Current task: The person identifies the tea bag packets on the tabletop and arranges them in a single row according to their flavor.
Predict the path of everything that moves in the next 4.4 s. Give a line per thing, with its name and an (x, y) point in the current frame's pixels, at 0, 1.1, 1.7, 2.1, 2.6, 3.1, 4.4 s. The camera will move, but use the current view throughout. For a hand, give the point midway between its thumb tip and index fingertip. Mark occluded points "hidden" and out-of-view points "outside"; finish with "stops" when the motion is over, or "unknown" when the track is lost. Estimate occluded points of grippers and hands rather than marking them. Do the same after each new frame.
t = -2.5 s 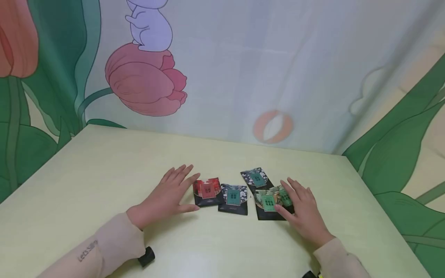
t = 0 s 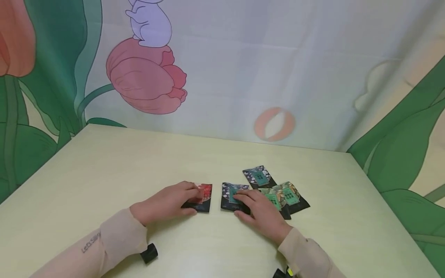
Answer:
blue floral tea packet: (236, 197) (236, 196) (233, 198) (224, 200) (221, 202) stops
right hand: (232, 198) (233, 199) (231, 199) (223, 202) (220, 204) (218, 203) (257, 202)

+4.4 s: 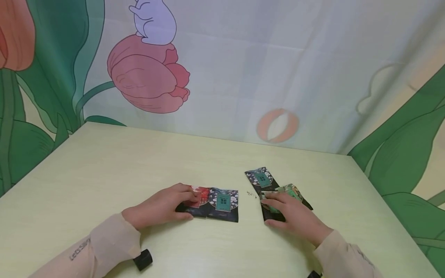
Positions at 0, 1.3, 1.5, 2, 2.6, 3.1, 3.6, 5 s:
blue floral tea packet: (262, 180) (262, 180) (262, 180) (260, 181) (258, 182) (254, 187) (254, 193) (253, 208)
green and black tea packet: (277, 206) (289, 206) stops
green and black tea packet: (294, 198) (305, 200) stops
right hand: (260, 204) (273, 202) (271, 194) (260, 181) (253, 182) (248, 185) (246, 192) (246, 203)

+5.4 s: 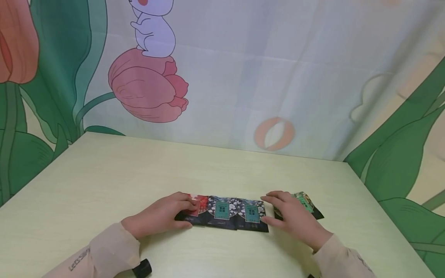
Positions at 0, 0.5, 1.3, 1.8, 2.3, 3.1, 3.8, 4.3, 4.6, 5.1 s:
green and black tea packet: (304, 207) (304, 207) (304, 207) (304, 207) (304, 207) (303, 207) (304, 209) (307, 214) stops
right hand: (258, 203) (274, 210) (275, 212) (270, 215) (281, 207) (289, 207) (291, 206) (294, 211) stops

